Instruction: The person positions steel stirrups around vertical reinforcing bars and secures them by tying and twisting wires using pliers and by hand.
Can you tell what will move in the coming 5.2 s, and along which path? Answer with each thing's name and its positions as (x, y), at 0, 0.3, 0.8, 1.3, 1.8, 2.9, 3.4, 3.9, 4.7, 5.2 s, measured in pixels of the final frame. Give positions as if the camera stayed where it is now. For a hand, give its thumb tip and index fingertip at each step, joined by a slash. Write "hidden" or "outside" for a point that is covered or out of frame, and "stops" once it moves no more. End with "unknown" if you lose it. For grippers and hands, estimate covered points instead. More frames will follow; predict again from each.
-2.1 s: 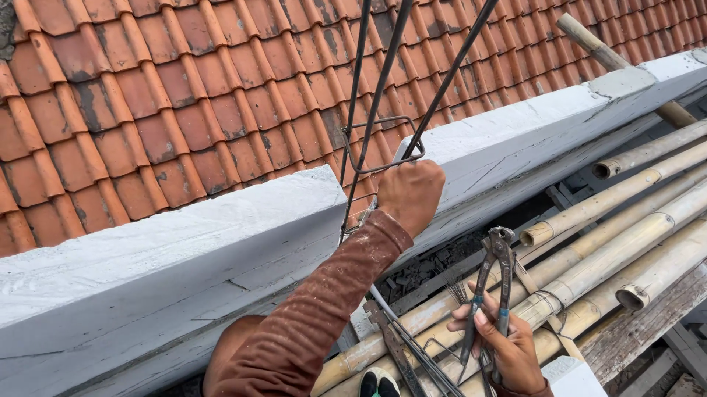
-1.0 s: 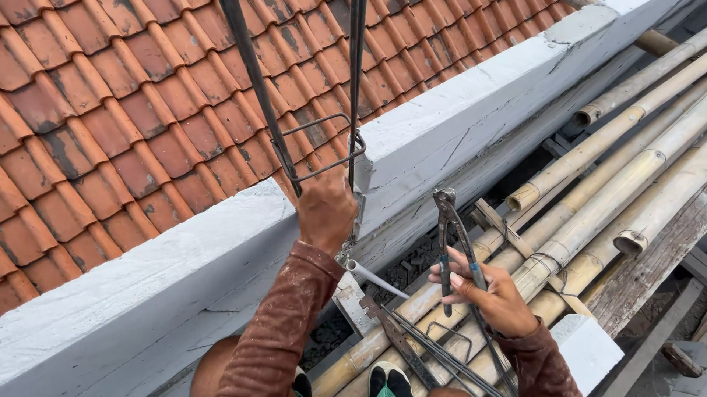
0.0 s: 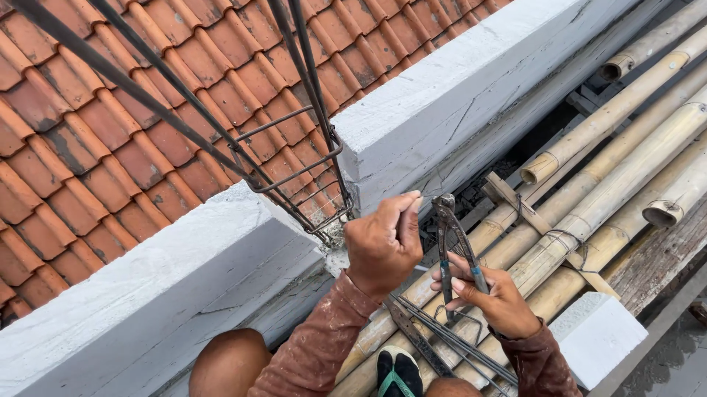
steel pliers with blue-banded handles: (455, 254) (484, 229) (433, 97) (423, 70) (412, 61) (400, 77) (390, 172) (395, 170) (328, 158) (310, 103)
square steel stirrup: (285, 149) (285, 149) (292, 139) (309, 146) (308, 147) (311, 156) (310, 159) (303, 158) (315, 156) (328, 157)
left hand: (409, 202)/(402, 199) (373, 199)/(359, 171) (326, 70)/(318, 83) (329, 90)/(322, 89) (331, 92)/(320, 88) (338, 105)/(327, 89) (338, 102)/(324, 86) (338, 103)/(298, 94) (346, 174)/(326, 161) (355, 163)/(341, 156)
right hand: (457, 284)/(447, 254) (475, 257)/(467, 229) (443, 155)/(412, 122) (449, 127)/(396, 107) (441, 115)/(405, 97) (431, 154)/(451, 149) (391, 214)/(397, 236) (391, 204)/(383, 206) (410, 179)/(406, 164) (404, 124)/(416, 104)

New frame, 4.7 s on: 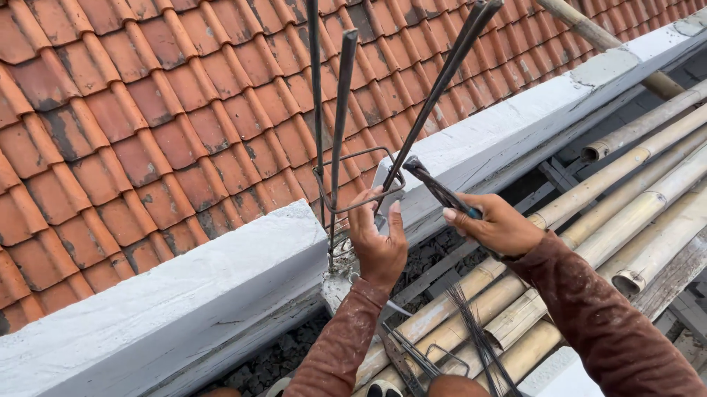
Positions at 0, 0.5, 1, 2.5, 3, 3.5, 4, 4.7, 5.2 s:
steel pliers with blue-banded handles: (446, 196) (413, 141) (389, 158) stops
square steel stirrup: (358, 180) (364, 182) (372, 182) (377, 186) (376, 188) (378, 185) stops
left hand: (395, 203)/(380, 188) (403, 194)/(395, 186) (402, 184)/(398, 176) (405, 179)/(407, 176) (405, 167)/(409, 175) (404, 168)/(406, 170) (413, 188)/(414, 169) (409, 181)/(409, 167) (408, 183)/(408, 175)
right hand: (444, 215)/(435, 200) (438, 164)/(447, 148) (429, 186)/(424, 172) (426, 205)/(419, 195) (427, 178)/(418, 161) (424, 171)/(417, 162) (444, 186)/(446, 178) (450, 163)/(445, 160) (455, 151)/(450, 153)

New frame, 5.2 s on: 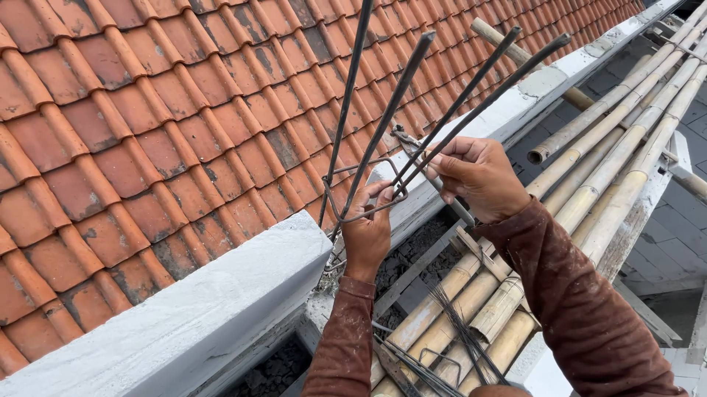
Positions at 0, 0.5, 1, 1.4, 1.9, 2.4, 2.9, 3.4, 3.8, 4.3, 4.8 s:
steel pliers with blue-banded handles: (422, 158) (422, 158) (422, 158) (422, 171) (412, 305) (240, 233) (237, 182) (240, 172) (239, 183) (216, 287) (292, 282)
left hand: (390, 191)/(389, 184) (397, 206)/(389, 188) (397, 211)/(388, 192) (332, 212)/(293, 191) (351, 196)/(314, 137) (242, 216)/(234, 211) (248, 174)/(261, 172) (277, 196)/(256, 187) (280, 207)/(272, 202) (400, 217)/(362, 96) (401, 166)/(392, 102)
right hand: (436, 157)/(431, 160) (488, 70)/(480, 71) (645, 13)/outside (434, 205)/(445, 167) (409, 335)/(381, 324) (193, 279)/(204, 217) (200, 180)/(161, 165) (206, 169)/(162, 161) (238, 176)/(204, 150) (223, 238)/(201, 226) (265, 277)/(246, 278)

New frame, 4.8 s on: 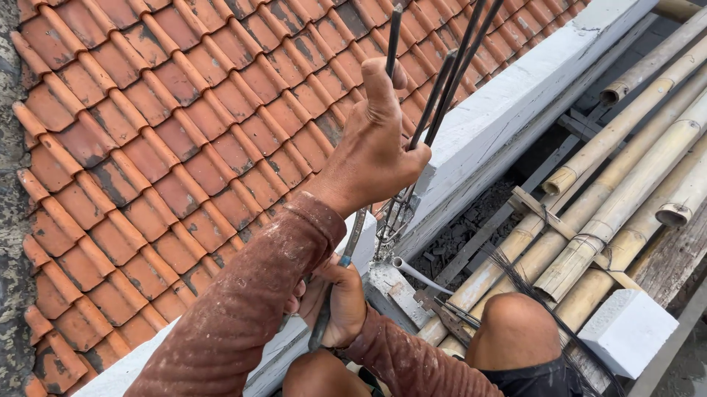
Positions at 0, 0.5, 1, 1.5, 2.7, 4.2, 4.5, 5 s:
steel pliers with blue-banded handles: (347, 256) (378, 274) (411, 276) (356, 261) (399, 258) (368, 254) (401, 253) (381, 258)
square steel stirrup: hidden hidden hidden (392, 176) (408, 161) (404, 153) (401, 152) (394, 151)
left hand: (423, 137)/(398, 76) (446, 140)/(429, 79) (452, 139)/(452, 100) (397, 131)/(379, 161) (408, 121)/(409, 138) (426, 100)/(428, 111) (424, 106)/(420, 121) (405, 106)/(411, 111)
right hand: (313, 255)/(297, 257) (368, 281)/(361, 295) (398, 292)/(405, 304) (342, 280)/(328, 278) (395, 265)/(393, 294) (374, 257)/(335, 249) (417, 251)/(375, 255) (381, 266)/(348, 263)

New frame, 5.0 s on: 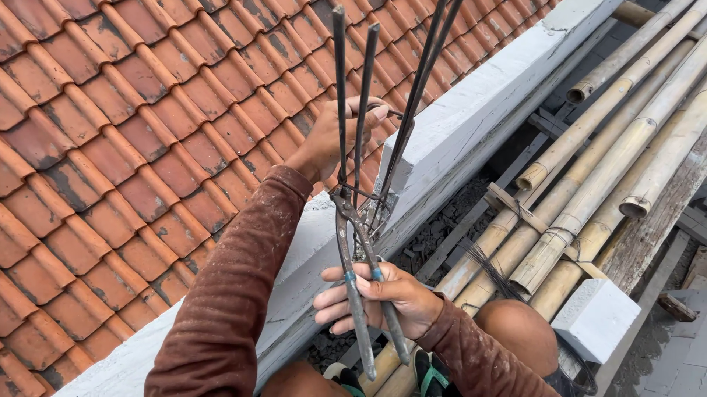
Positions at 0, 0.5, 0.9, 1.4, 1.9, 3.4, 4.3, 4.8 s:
steel pliers with blue-banded handles: (361, 271) (327, 307) (449, 172) (435, 133) (443, 145) stops
square steel stirrup: (373, 157) (367, 172) (362, 169) (370, 165) (376, 170) (368, 173) stops
thin piece of tie wire: hidden hidden hidden hidden (361, 170) (344, 191) (337, 204) (345, 202)
left hand: (383, 109)/(390, 114) (383, 134)/(389, 135) (331, 134)/(340, 126) (331, 194)/(336, 173) (345, 186)/(351, 158) (325, 168)/(331, 166) (327, 212)/(325, 202) (340, 216)/(342, 205)
right hand: (362, 278)/(328, 274) (342, 336)/(297, 316) (436, 189)/(455, 155) (425, 134)/(440, 117) (393, 172)/(380, 154) (359, 216)/(359, 204) (348, 207)/(348, 201) (353, 202)/(353, 191)

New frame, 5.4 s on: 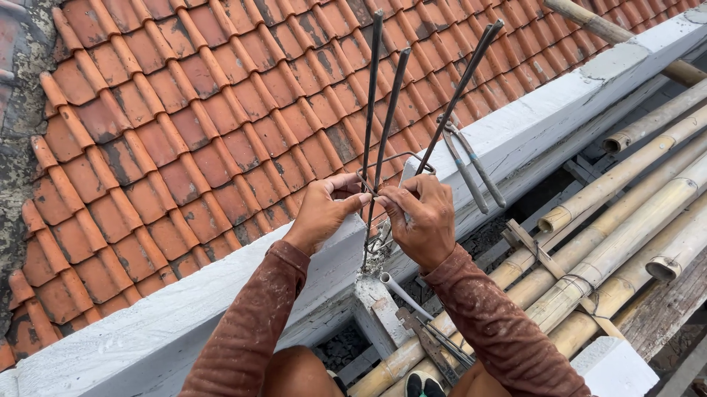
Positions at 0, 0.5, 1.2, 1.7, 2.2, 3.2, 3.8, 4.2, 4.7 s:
square steel stirrup: (395, 176) (394, 176) (391, 177) (391, 175) (394, 181) (375, 193) stops
left hand: (369, 197)/(369, 180) (369, 186)/(366, 183) (347, 171)/(355, 165) (354, 193)/(350, 187) (339, 199)/(341, 192) (361, 189)/(362, 191) (364, 187)/(360, 190) (363, 183)/(362, 190) (356, 181)/(359, 180)
right hand: (379, 199)/(383, 188) (379, 202)/(384, 192) (378, 205)/(382, 196) (377, 203)/(380, 195) (377, 205)/(380, 198) (381, 218)/(381, 210) (407, 177)/(417, 177) (411, 191)/(410, 197) (399, 195)/(386, 204)

